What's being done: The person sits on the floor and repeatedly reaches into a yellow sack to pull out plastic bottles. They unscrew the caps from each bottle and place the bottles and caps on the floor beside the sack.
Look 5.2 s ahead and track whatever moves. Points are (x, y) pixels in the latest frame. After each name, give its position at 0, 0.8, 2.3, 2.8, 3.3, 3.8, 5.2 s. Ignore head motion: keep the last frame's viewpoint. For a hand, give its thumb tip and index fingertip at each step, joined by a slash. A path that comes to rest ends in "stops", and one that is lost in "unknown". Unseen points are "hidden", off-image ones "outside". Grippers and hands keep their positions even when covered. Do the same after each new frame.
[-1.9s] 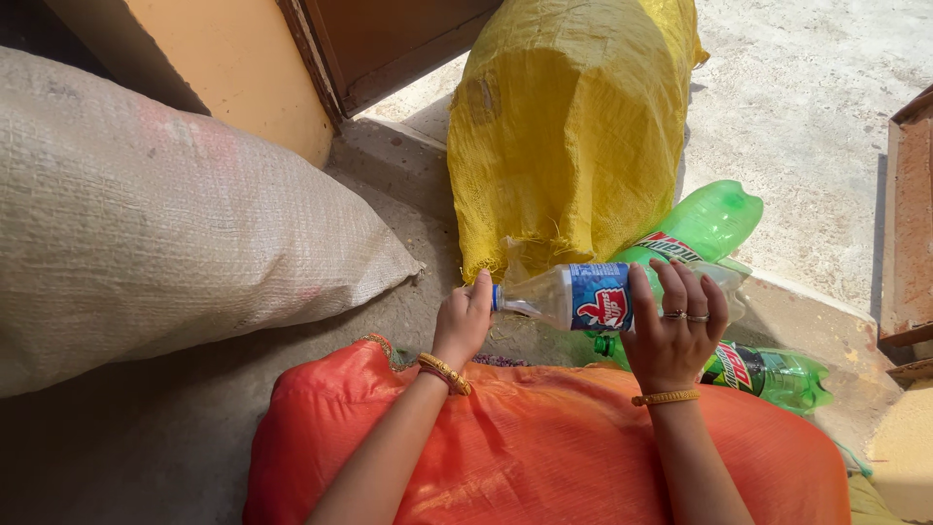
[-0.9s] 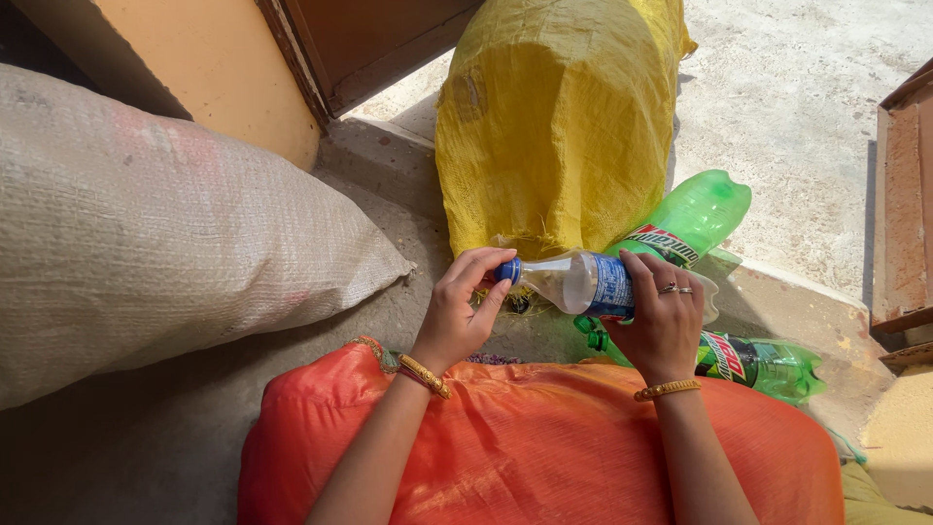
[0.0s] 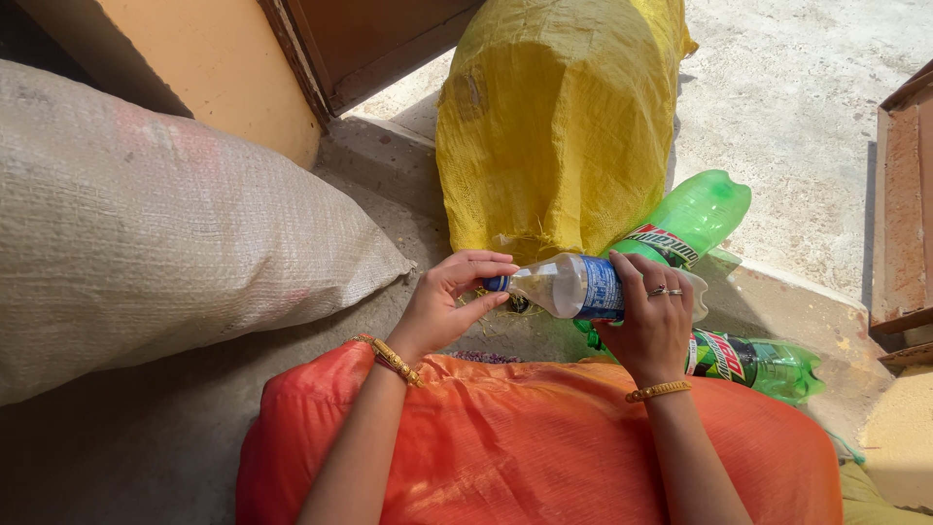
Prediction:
clear Thums Up bottle with blue label: (605, 289) (605, 287) (607, 285) (604, 286) (604, 288) (644, 271) (707, 302)
left hand: (506, 297)/(516, 269) (495, 292)/(504, 258) (499, 286)/(501, 245) (503, 292)/(499, 245) (499, 286)/(498, 254) (499, 293)/(487, 275) (521, 300)/(513, 291)
right hand: (593, 308)/(613, 255) (592, 306)/(617, 254) (596, 303)/(620, 254) (594, 308)/(615, 254) (592, 309)/(616, 255) (629, 297)/(671, 244) (701, 327)/(722, 263)

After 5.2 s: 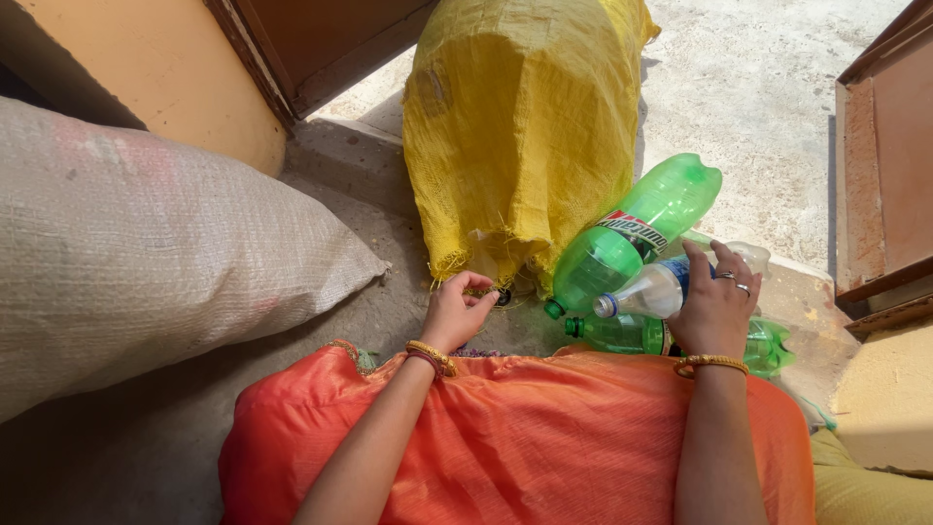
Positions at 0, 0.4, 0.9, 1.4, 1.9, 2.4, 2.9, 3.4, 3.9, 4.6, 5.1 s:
clear Thums Up bottle with blue label: (678, 284) (690, 263) stops
yellow woven sack: (525, 128) (525, 128) (525, 128) (525, 128) (520, 99) (533, 92) (556, 89) (593, 68) (554, 98) stops
left hand: (496, 294)/(488, 285) (495, 293)/(487, 285) (494, 292)/(487, 283) (511, 288)/(519, 268) (490, 233)/(477, 189) (528, 274)/(549, 248) (511, 181)/(525, 167) (578, 187)/(586, 162) (559, 156)/(565, 146) (614, 131)/(619, 123) (585, 152)/(592, 144)
right hand: (672, 309)/(688, 246) (678, 304)/(667, 264) (630, 291)/(620, 261) (538, 300)/(525, 271) (533, 281)/(545, 238) (609, 193)/(621, 138) (663, 183)/(655, 123) (678, 172)/(669, 123) (667, 179)/(655, 151) (638, 200)/(679, 130) (639, 201)/(673, 131)

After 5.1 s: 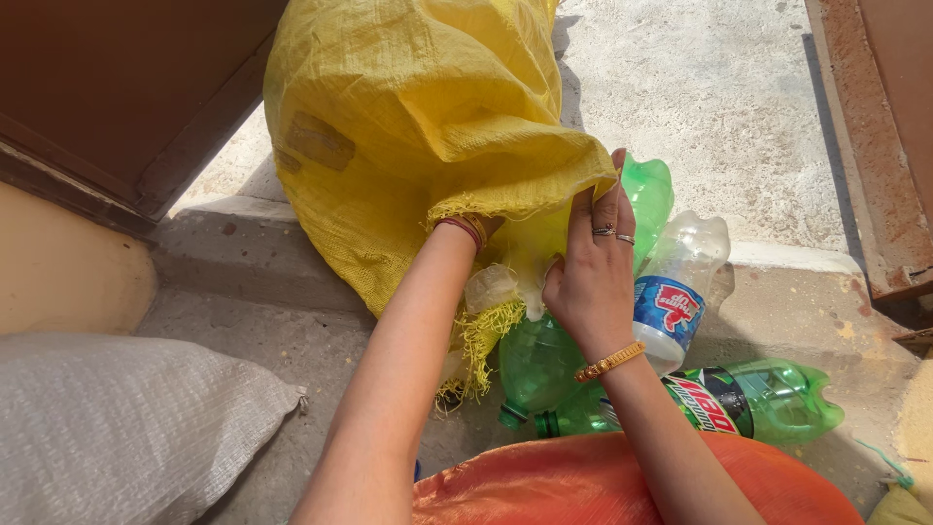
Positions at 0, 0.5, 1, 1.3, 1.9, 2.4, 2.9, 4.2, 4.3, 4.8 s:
yellow woven sack: (430, 146) (412, 168) (379, 188) (361, 240) stops
clear bottle with blue Stump Cam label: hidden hidden (384, 351) (370, 438) (477, 446) (441, 492) (398, 438) (464, 436) (467, 435) (479, 420)
blue bottle cap: hidden hidden hidden hidden hidden (373, 351) (256, 390) (327, 404) (333, 405) (339, 391)
left hand: (507, 178)/(513, 163) (461, 261)/(478, 242) (403, 394)/(351, 328) (421, 457)/(336, 408) outside/(389, 408) (388, 415)/(400, 365) (302, 397)/(269, 361) (331, 394)/(345, 411) (304, 410)/(340, 370) (327, 406)/(335, 366)
right hand: (573, 258)/(590, 167) (532, 278)/(545, 195) (477, 349)/(476, 281) (470, 380)/(495, 351) (506, 445)/(484, 413) outside/(436, 494) (461, 472)/(488, 425) (506, 437)/(462, 410) (491, 448)/(488, 394) (494, 453)/(498, 387)

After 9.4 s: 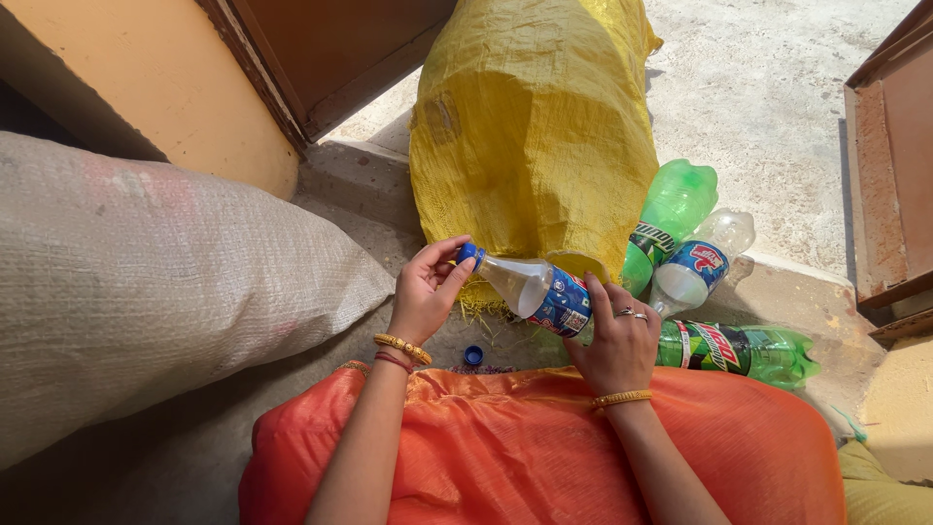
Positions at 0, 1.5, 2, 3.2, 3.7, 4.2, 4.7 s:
yellow woven sack: (532, 141) (532, 141) (532, 141) (532, 141) (532, 141) (537, 129) (533, 119)
clear bottle with blue Stump Cam label: (566, 303) (573, 301) (583, 299) (681, 304) (696, 304) stops
blue bottle cap: (468, 255) (476, 293) (503, 359) stops
left hand: (472, 263)/(470, 235) (483, 302)/(469, 286) (483, 277)/(504, 267) (520, 308)/(508, 279) (506, 290)/(514, 259) (506, 251)/(491, 216) (476, 232)/(476, 222)
right hand: (566, 332)/(590, 274) (570, 331)/(599, 273) (577, 325)/(603, 270) (690, 327)/(719, 269) (658, 297)/(667, 251) (533, 158)/(561, 71) (518, 202)/(550, 146)

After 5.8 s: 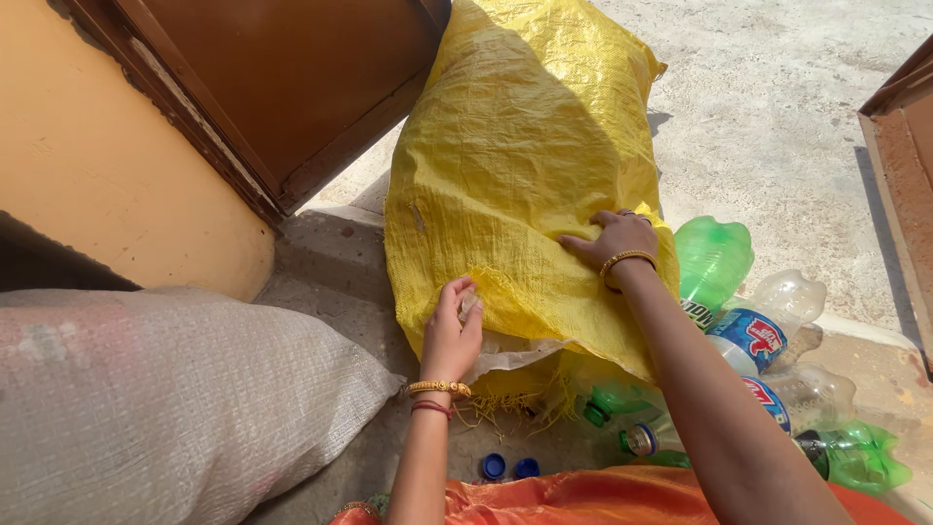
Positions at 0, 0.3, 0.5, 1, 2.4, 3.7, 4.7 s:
yellow woven sack: (525, 197) (531, 200) (532, 202) (531, 206) (529, 224) stops
clear bottle with white cap: hidden hidden hidden hidden (433, 356) (816, 199) (656, 299)
left hand: (479, 303)/(468, 285) (480, 329)/(454, 329) (521, 384)/(489, 373) (502, 396)/(487, 360) (310, 364)/(336, 315) outside/(609, 156) (608, 234)/(579, 182)
right hand: (558, 243)/(594, 225) (579, 234)/(597, 230) (580, 235)/(599, 228) (584, 259)/(600, 225) (459, 402)/(460, 285) (706, 261)/(906, 105) (613, 349)/(714, 233)

